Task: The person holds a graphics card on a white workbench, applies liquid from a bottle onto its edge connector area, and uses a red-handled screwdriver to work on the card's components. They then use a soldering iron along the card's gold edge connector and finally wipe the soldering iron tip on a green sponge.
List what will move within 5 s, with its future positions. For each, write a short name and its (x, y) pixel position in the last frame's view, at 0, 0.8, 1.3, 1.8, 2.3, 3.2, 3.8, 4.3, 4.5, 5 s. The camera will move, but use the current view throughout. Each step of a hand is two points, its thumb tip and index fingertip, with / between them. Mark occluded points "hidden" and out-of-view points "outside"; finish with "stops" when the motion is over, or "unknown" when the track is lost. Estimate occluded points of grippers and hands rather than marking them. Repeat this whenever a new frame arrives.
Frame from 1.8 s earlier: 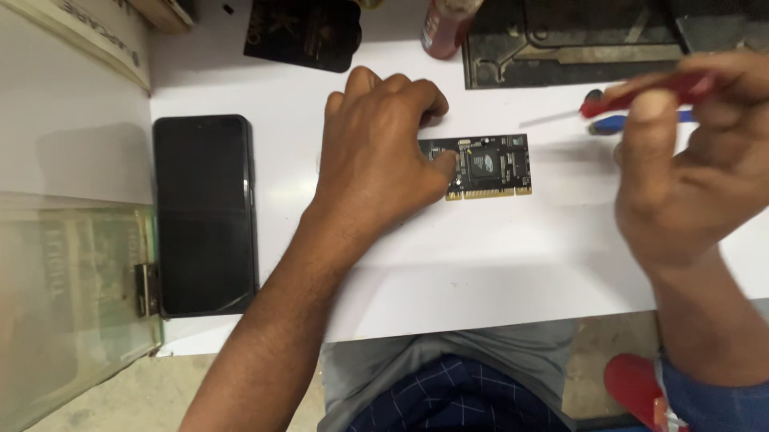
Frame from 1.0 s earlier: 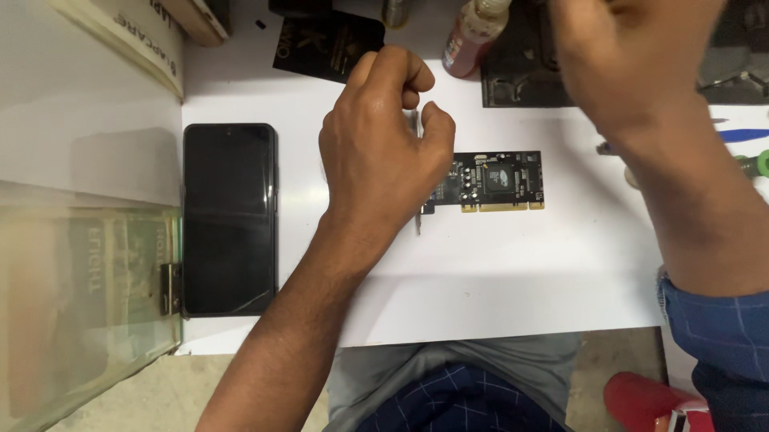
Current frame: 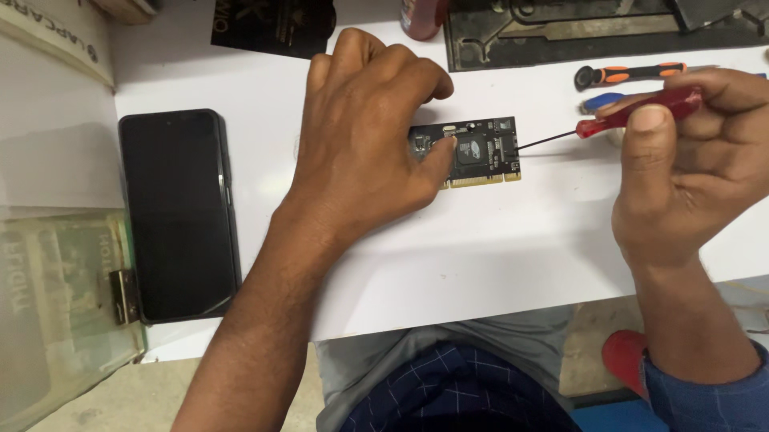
red-handled screwdriver: (610, 121) (598, 144) (599, 147) (595, 150) (677, 54) outside outside outside outside (551, 89)
left hand: (440, 142)/(438, 98) (440, 167)/(437, 120) (441, 167)/(437, 121) (441, 168)/(438, 121) (437, 134)/(431, 105) (391, 94)/(384, 78) (371, 84)/(369, 58) (365, 87)/(367, 58) stops
right hand: (646, 118)/(678, 99) (626, 141)/(666, 124) (626, 139)/(664, 125) (624, 145)/(663, 129) (721, 63)/(737, 46) outside outside outside outside (589, 86)/(617, 56)

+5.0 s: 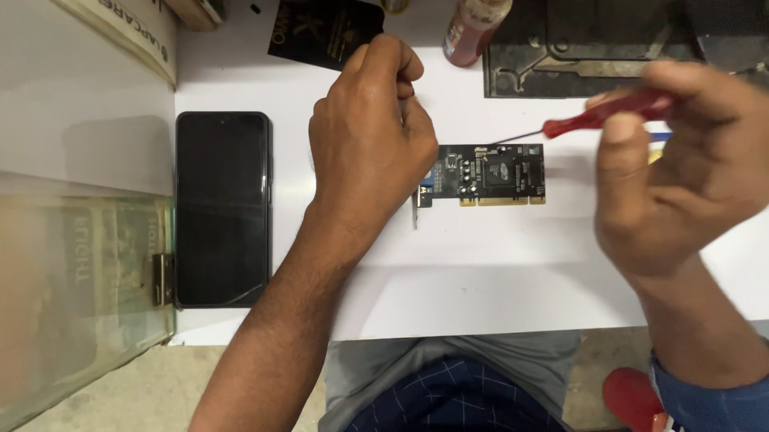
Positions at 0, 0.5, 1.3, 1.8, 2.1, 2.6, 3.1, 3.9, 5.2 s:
red-handled screwdriver: (582, 121) (525, 152) (515, 153) (519, 152) (526, 152) (548, 138) (674, 45) (610, 70) (611, 76)
left hand: (402, 101)/(409, 79) (423, 104)/(414, 80) (424, 113)/(416, 84) (423, 113)/(416, 84) (423, 112)/(416, 85) (424, 120)/(413, 90) (428, 118)/(408, 93) (432, 125)/(414, 100) (444, 174)/(448, 135)
right hand: (619, 122)/(648, 97) (544, 146)/(570, 118) (527, 152)/(557, 126) (535, 150)/(563, 123) (542, 148)/(567, 123) (570, 136)/(602, 109) (691, 71)/(714, 55) (640, 82)/(646, 79) outside

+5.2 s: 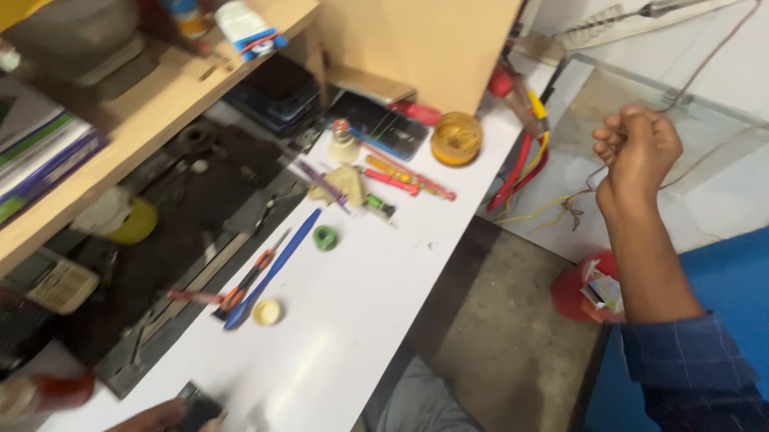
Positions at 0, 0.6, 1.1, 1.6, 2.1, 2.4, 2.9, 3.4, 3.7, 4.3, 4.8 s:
grey soldering iron: (664, 5) outside outside outside (664, 148) (503, 257) (378, 354) (388, 331) (421, 316) (418, 298) (375, 288)
left hand: (235, 393)/(214, 364) (512, 318)/(511, 294) (531, 324)/(495, 263) (521, 318)/(491, 261) (474, 356)/(452, 315) (435, 405)/(416, 364) outside outside/(201, 431) outside outside outside
right hand: (630, 101)/(625, 102) outside outside outside (714, 147)/(678, 148) (553, 263)/(526, 240) (423, 342)/(402, 319) (431, 299)/(414, 313) (470, 281)/(446, 297) (467, 270)/(445, 294) (414, 262)/(397, 275)

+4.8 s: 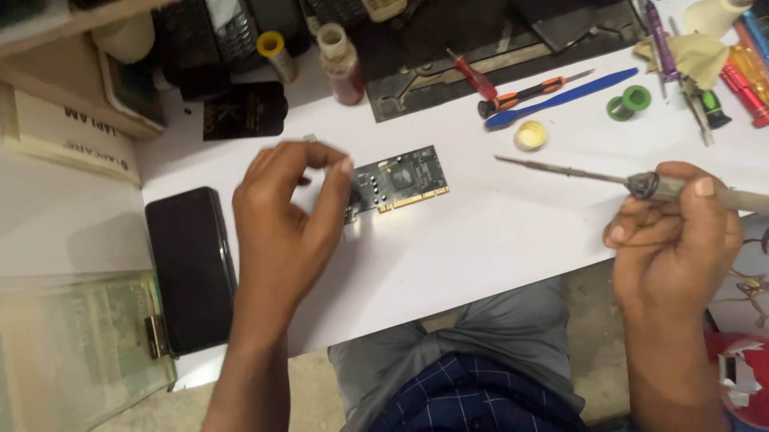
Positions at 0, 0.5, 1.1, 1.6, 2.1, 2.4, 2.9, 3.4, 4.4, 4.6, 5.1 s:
grey soldering iron: (649, 186) (665, 176) (639, 173) (648, 202) (673, 221) (677, 223) (670, 227) (672, 228) (666, 228) (687, 231) (673, 227)
black graphics card: (394, 180) (394, 180) (424, 171) (408, 180) stops
left hand: (345, 167)/(340, 165) (395, 170)/(387, 182) (405, 198)/(397, 163) (398, 197)/(390, 158) (394, 197)/(385, 168) stops
right hand: (705, 191)/(661, 193) (701, 195)/(668, 205) (665, 192)/(653, 174) (653, 217)/(646, 219) (656, 220)/(651, 231) (659, 221)/(656, 231) (668, 222)/(658, 233) (666, 222)/(657, 233) (658, 224)/(650, 231) (652, 212)/(652, 216) (664, 223)/(656, 230)

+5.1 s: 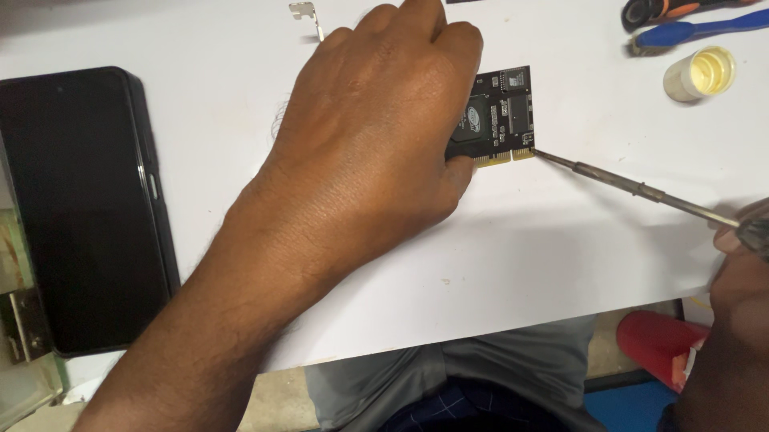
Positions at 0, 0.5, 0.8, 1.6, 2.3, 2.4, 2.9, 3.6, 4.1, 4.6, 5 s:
grey soldering iron: (755, 233) (758, 233) (758, 232) (754, 237) (755, 234) (753, 231) (754, 234) (730, 210) (729, 232) (736, 236) (737, 228)
left hand: (447, 142)/(444, 93) (445, 141)/(442, 96) (442, 141)/(438, 96) (448, 147)/(440, 97) (451, 139)/(449, 88) (450, 139)/(450, 86) (454, 134)/(452, 89) (458, 158)/(451, 85) (456, 160)/(455, 87) (459, 154)/(456, 85) (463, 152)/(457, 86)
right hand: (748, 228)/(726, 231) (751, 218)/(726, 229) (747, 212)/(725, 224) (760, 222)/(734, 227) (749, 217)/(728, 230) (729, 224)/(724, 229) (727, 215)/(722, 220) (760, 224)/outside (759, 242)/(764, 217) outside (768, 231)/outside

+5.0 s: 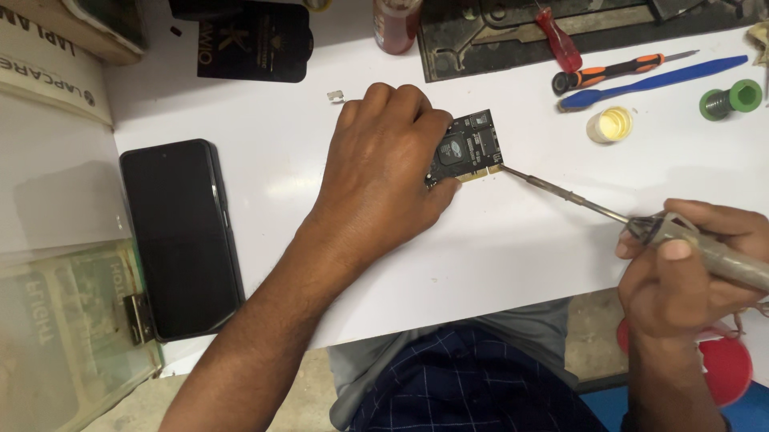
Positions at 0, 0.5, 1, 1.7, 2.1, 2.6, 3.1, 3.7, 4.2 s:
grey soldering iron: (657, 232) (644, 238) (644, 241) (644, 242) (644, 242) (649, 242) stops
right hand: (676, 234)/(682, 215) (659, 239)/(670, 222) (656, 241)/(671, 222) (655, 244)/(671, 221) (657, 244)/(672, 221) (663, 242)/(660, 221) (667, 243)/(679, 220) stops

